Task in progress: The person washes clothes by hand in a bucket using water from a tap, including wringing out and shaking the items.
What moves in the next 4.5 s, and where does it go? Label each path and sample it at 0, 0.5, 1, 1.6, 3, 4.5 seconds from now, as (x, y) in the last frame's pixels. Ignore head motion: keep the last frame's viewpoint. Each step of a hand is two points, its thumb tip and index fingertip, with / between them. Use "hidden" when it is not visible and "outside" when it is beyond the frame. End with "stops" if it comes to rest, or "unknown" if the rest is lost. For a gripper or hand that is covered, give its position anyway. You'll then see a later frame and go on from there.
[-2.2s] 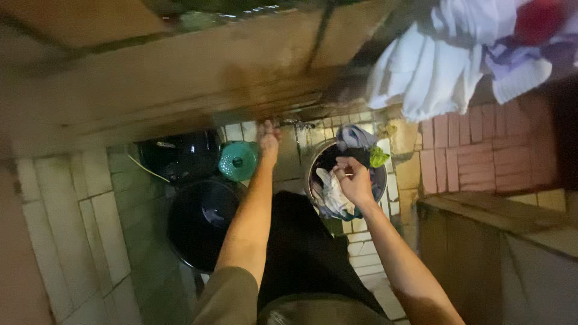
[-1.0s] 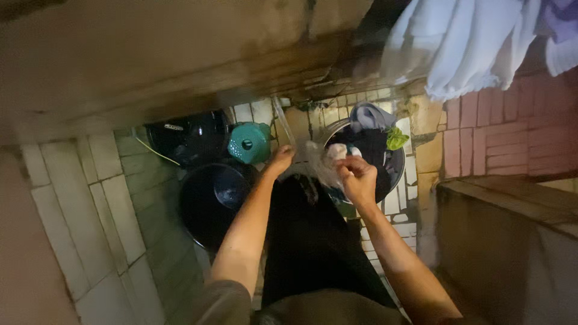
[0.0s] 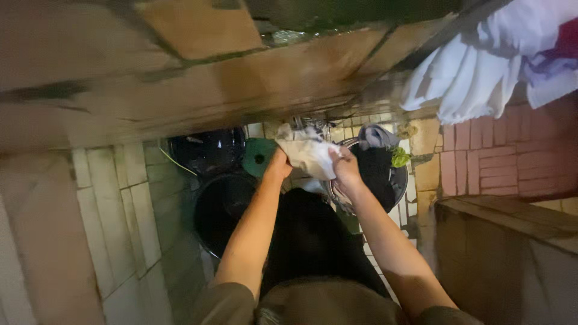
white and teal garment: (309, 154) (304, 147) (309, 147) (303, 149) (324, 168) (304, 151)
left hand: (287, 135)/(299, 136) (272, 136)/(277, 128) (275, 134)/(278, 134) (290, 141)/(288, 136) (295, 152)/(297, 152) (285, 146)/(295, 147)
right hand: (330, 150)/(327, 152) (338, 134)/(340, 137) (347, 130)/(347, 134) (325, 128)/(312, 130) (352, 156)/(342, 149) (318, 152)/(312, 144)

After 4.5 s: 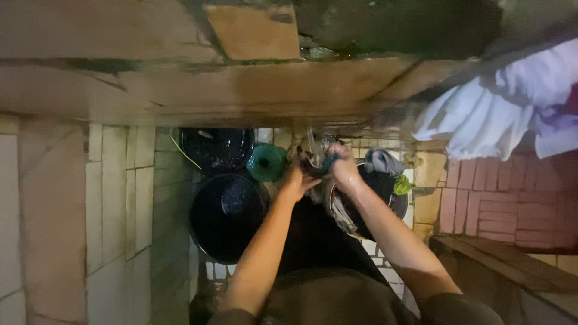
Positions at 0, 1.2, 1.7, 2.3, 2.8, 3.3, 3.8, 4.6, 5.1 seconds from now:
white and teal garment: (317, 163) (317, 163) (321, 171) (302, 181) (289, 179) (319, 167) (356, 178) (347, 163) (311, 162)
left hand: (299, 156)/(307, 159) (254, 139)/(261, 135) (288, 154)/(292, 164) (279, 165)/(306, 179) (282, 181)/(283, 167) (291, 158)/(292, 162) (320, 150)/(315, 154) (294, 139)/(286, 144) (302, 143)/(309, 143)
right hand: (331, 167)/(326, 158) (382, 151)/(384, 150) (397, 146)/(386, 148) (313, 166)/(306, 173) (298, 152)/(307, 151) (342, 142)/(337, 140) (389, 170)/(381, 162) (387, 164)/(389, 152) (310, 157)/(309, 152)

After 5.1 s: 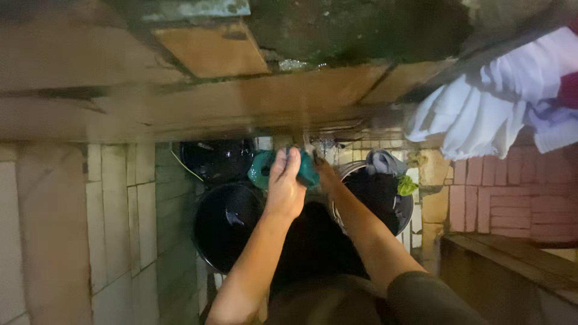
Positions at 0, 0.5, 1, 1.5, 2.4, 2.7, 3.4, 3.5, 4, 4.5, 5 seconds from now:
white and teal garment: (306, 168) (291, 184) (326, 171) (357, 189) (296, 188) (279, 178) (318, 170) (315, 169) (318, 166) (308, 171) (314, 201)
left hand: (292, 152)/(300, 151) (266, 170)/(276, 159) (301, 154)/(302, 150) (310, 146)/(305, 145) (284, 171)/(293, 148) (248, 169)/(248, 156) (274, 175)/(268, 166) (320, 163)/(314, 156) (306, 150)/(317, 140) (300, 157)/(316, 162) (294, 161)/(318, 173)
right hand: (307, 163)/(305, 158) (305, 152)/(306, 152) (342, 152)/(340, 147) (410, 189)/(396, 170) (303, 165)/(307, 157) (329, 151)/(334, 142) (348, 176)/(343, 171) (326, 174)/(322, 171) (307, 182)/(321, 145) (300, 180)/(302, 177) (305, 192)/(309, 187)

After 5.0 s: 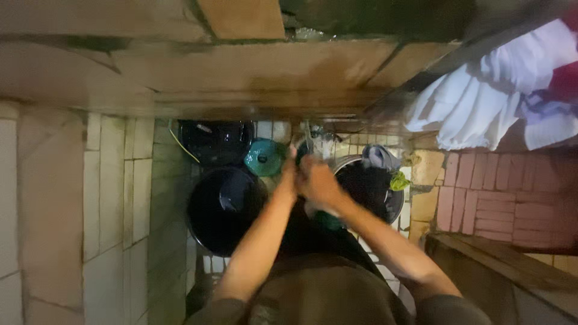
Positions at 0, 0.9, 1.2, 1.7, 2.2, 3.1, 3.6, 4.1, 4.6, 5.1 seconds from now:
white and teal garment: (312, 185) (314, 158) (307, 159) (297, 143) (315, 169) (312, 166) (295, 148) (307, 177) (311, 176) (321, 170)
left hand: (295, 145)/(318, 159) (317, 155)/(322, 162) (302, 159)/(301, 168) (291, 155)/(299, 164) (307, 159)/(319, 164) (319, 141)/(316, 151) (298, 141)/(299, 144) (304, 148)/(312, 152) (293, 164)/(322, 169) (295, 179)/(326, 160)
right hand: (304, 176)/(309, 171) (317, 143)/(313, 147) (306, 150)/(311, 144) (298, 144)/(300, 136) (311, 145)/(313, 148) (329, 183)/(327, 165) (312, 156)/(313, 146) (317, 210)/(308, 196) (332, 154)/(336, 139) (316, 162)/(316, 150)

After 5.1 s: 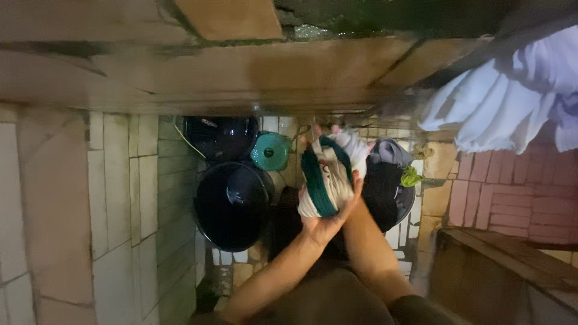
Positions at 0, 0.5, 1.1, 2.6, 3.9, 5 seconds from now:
white and teal garment: (329, 173) (331, 174) (427, 179) hidden outside outside
black garment: (381, 190) (381, 190) (381, 190) (369, 186) (319, 155) (321, 164)
left hand: (300, 183)/(334, 163) (342, 200)/(336, 192) (382, 200)/(388, 149) (310, 151)/(312, 142) (311, 132)/(334, 144) (315, 164)/(314, 151)
right hand: (324, 159)/(324, 146) (327, 146)/(333, 136) (449, 208)/(467, 170) (374, 172)/(374, 167) (342, 189)/(341, 167) (339, 162)/(335, 164)

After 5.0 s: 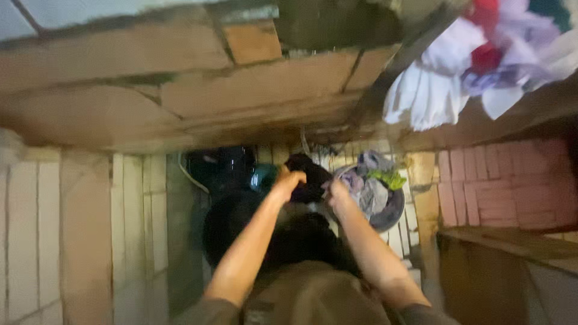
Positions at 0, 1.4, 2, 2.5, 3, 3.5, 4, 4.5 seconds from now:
black garment: (308, 178) (310, 159) (293, 167) (313, 171) (329, 175) (322, 167) (305, 161) (299, 162)
left hand: (303, 179)/(301, 168) (301, 154)/(300, 158) (290, 167)/(292, 169) (303, 165)/(294, 160) (312, 159)/(307, 156) (264, 162)/(268, 156) (262, 149)/(285, 146) (270, 161)/(278, 159)
right hand: (325, 177)/(322, 179) (310, 163)/(307, 158) (298, 158)/(301, 156) (322, 163)/(319, 163) (336, 166)/(332, 165) (373, 161)/(373, 154) (300, 163)/(308, 147) (299, 175)/(303, 162)

